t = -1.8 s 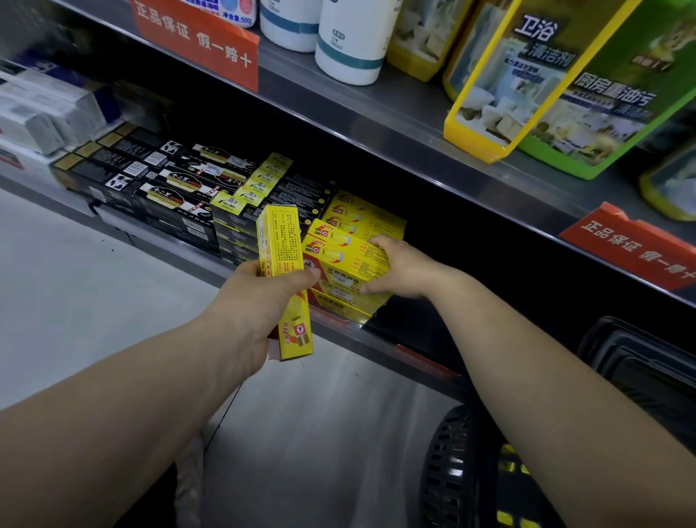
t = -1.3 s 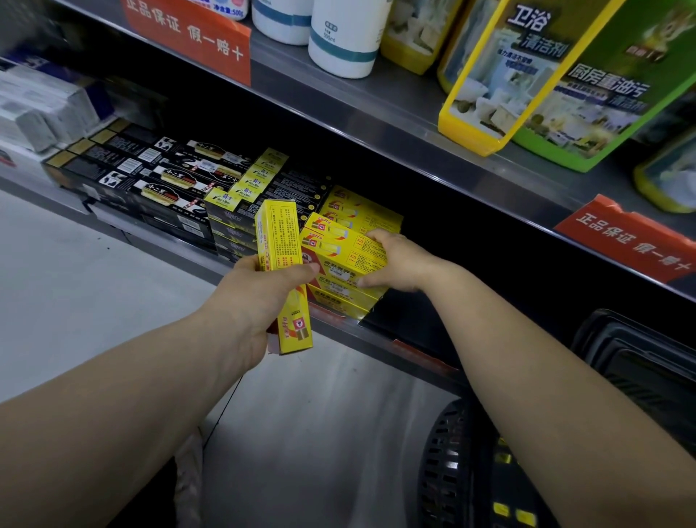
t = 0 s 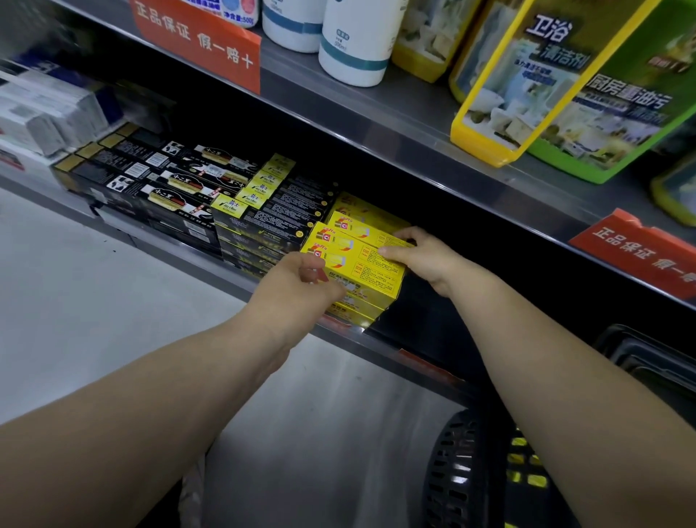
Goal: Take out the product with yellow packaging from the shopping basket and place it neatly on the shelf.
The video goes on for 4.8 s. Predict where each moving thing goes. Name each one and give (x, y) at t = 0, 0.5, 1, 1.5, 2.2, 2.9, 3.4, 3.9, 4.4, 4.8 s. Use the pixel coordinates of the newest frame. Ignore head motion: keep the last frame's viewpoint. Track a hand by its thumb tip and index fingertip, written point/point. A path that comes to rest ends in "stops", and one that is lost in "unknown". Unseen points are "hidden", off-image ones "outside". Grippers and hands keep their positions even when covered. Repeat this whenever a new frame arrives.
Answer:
yellow and red shoe cream box: hidden hidden outside (579, 475) outside outside outside outside outside outside
yellow and red shoe cream box: hidden hidden hidden outside outside (572, 497) outside outside outside (693, 437)
left hand: (342, 277)/(329, 257) (407, 298)/(402, 268) outside outside outside/(687, 471) outside outside outside outside outside/(647, 411)
right hand: (377, 248)/(388, 236) (410, 239)/(411, 231) (672, 471)/(672, 466) (584, 478)/(569, 434) outside (591, 514)/(572, 472) outside outside/(545, 501) outside/(626, 520) outside/(660, 419)

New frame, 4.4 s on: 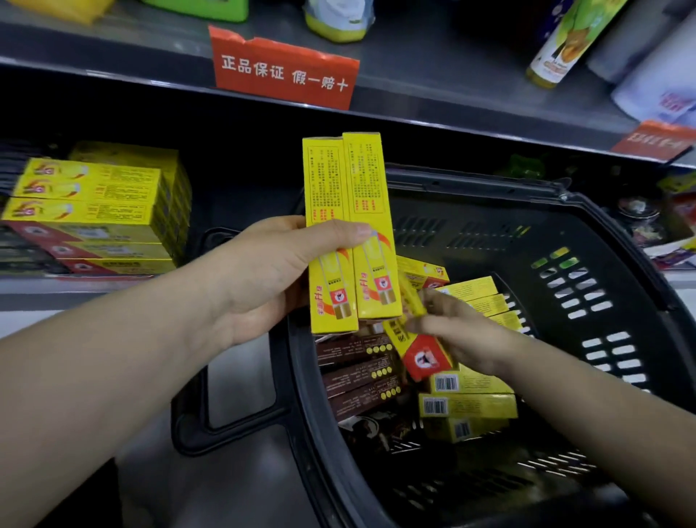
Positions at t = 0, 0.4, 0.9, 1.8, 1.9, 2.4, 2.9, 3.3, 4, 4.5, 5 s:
yellow and red shoe cream box: (328, 235) (162, 214) outside outside outside outside outside outside outside (20, 163) (118, 115)
yellow and red shoe cream box: (372, 226) (283, 203) (76, 232) (44, 221) (49, 223) (44, 219) (126, 217) (163, 122) (93, 144) (105, 142) (105, 142)
yellow and red shoe cream box: (415, 332) (333, 207) (146, 223) (120, 157) (118, 158) (109, 158) (98, 157) stops
left hand: (369, 243)/(377, 241) (272, 211)/(285, 207) (38, 238)/(68, 241) (0, 211)/(1, 219) (6, 213)/(9, 218) (3, 209)/outside (20, 200)/(47, 209) outside/(6, 206) outside (12, 199)/outside (38, 215)/(16, 184)
right hand: (397, 331)/(397, 313) (307, 183)/(306, 210) (94, 191)/(106, 175) (130, 142)/(167, 152) (133, 149)/(160, 154) (123, 168)/(149, 154) (38, 152)/(29, 162) (166, 102)/(168, 109) (26, 121)/(26, 115) (86, 118)/(87, 128) (162, 100)/(173, 109)

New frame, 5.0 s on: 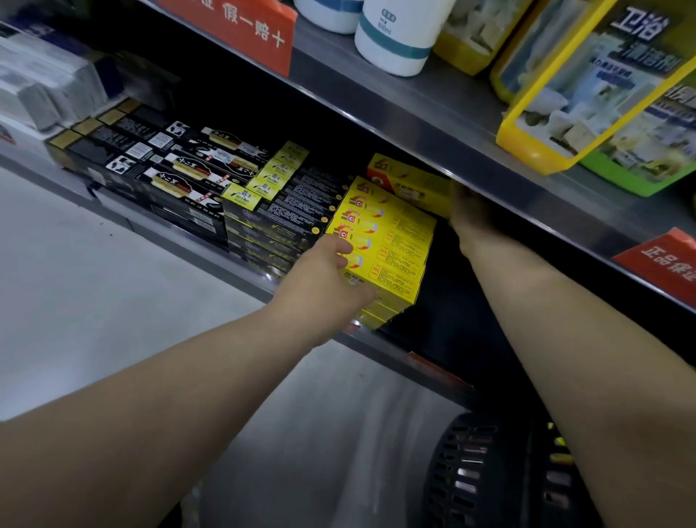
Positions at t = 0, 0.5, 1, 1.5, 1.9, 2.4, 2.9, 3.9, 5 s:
yellow and red shoe cream box: hidden hidden outside (631, 469) (621, 466) outside outside outside (291, 244)
yellow and red shoe cream box: hidden hidden (585, 468) (585, 468) hidden hidden hidden outside (384, 252)
left hand: (374, 282)/(358, 241) (402, 299)/(396, 272) (664, 471)/(687, 451) outside outside outside outside outside (331, 203)/(316, 221)
right hand: (454, 186)/(447, 190) (425, 208)/(434, 195) (665, 397)/(658, 400) (609, 482)/(628, 436) (601, 467)/(618, 444) outside (564, 478)/(564, 428) outside (394, 285)/(418, 256)

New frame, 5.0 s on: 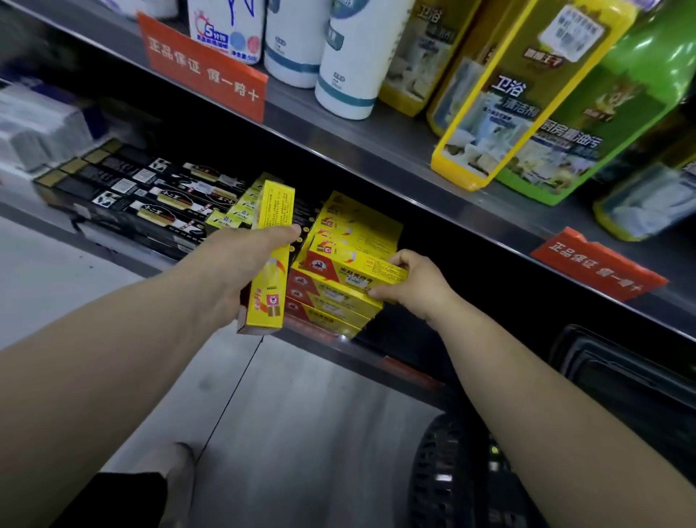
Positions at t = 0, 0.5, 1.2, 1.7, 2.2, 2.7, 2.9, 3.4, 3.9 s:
yellow and red shoe cream box: (269, 257) (276, 257) (304, 269) (396, 242) (354, 243) stops
left hand: (301, 222)/(289, 239) (305, 223)/(296, 240) (346, 253)/(323, 260) (292, 200)/(305, 225) (326, 271)/(336, 278) (326, 280)/(336, 278) (351, 273)/(359, 276) (612, 477)/(637, 493) outside
right hand: (363, 292)/(382, 266) (356, 292)/(376, 267) (353, 238)/(362, 200) (417, 262)/(424, 249) (376, 262)/(379, 243) (368, 289)/(376, 241) (379, 279)/(393, 236) (674, 484)/(673, 466) outside

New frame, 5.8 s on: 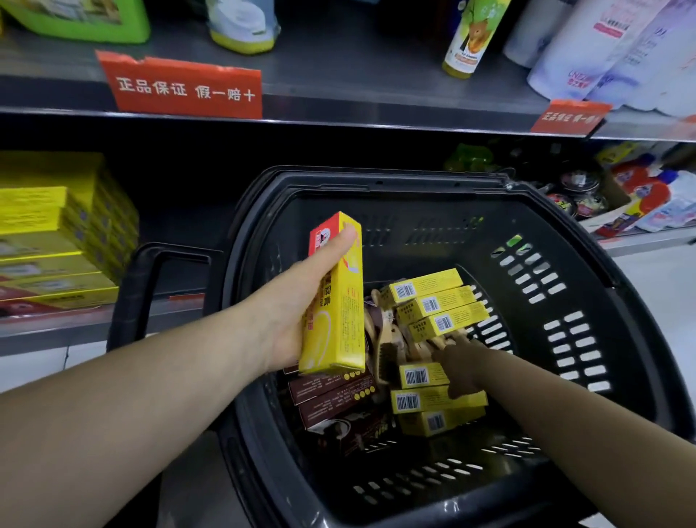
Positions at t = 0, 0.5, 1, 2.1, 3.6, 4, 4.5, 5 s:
yellow and red shoe cream box: (334, 294) (334, 300) (335, 305) (337, 313) outside outside outside outside
yellow box with white end and barcode: (435, 375) (435, 377) (435, 380) (434, 380) outside outside outside outside

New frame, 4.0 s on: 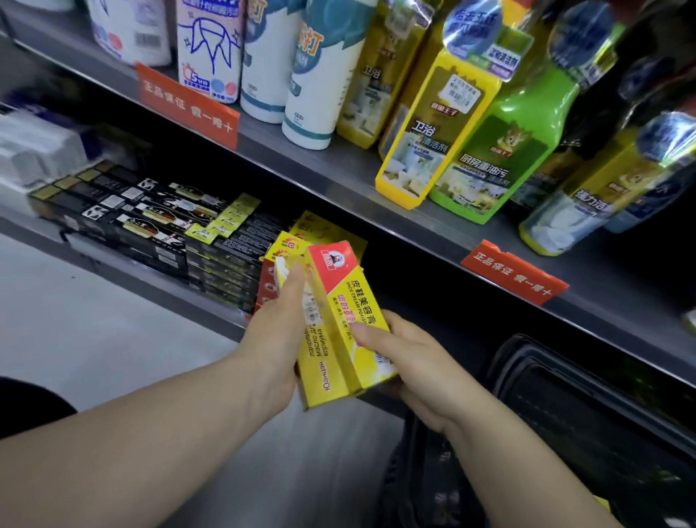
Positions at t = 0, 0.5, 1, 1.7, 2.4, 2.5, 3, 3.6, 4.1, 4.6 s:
yellow and red shoe cream box: (352, 314) (334, 297) (409, 323) (376, 293) (312, 230) (311, 237) (326, 242) (331, 248) stops
yellow box with white end and barcode: (313, 335) (313, 347) (320, 335) (288, 321) (280, 313) (282, 311) (288, 312) (326, 330) (380, 356) (413, 346)
left hand: (302, 267)/(333, 292) (296, 274)/(292, 289) (315, 282)/(315, 293) (271, 273)/(265, 286) (260, 269)/(253, 284) (262, 270)/(255, 284) (270, 269)/(268, 283) (320, 286)/(324, 296) (390, 319)/(368, 331) (369, 333)/(366, 322)
right hand: (344, 332)/(339, 323) (331, 341)/(341, 285) (410, 254)/(378, 283) (351, 288)/(352, 271) (318, 237)/(320, 216) (318, 240)/(319, 223) (333, 265)/(347, 245) (400, 339)/(407, 335) (379, 365)/(379, 318) (412, 334)/(419, 330)

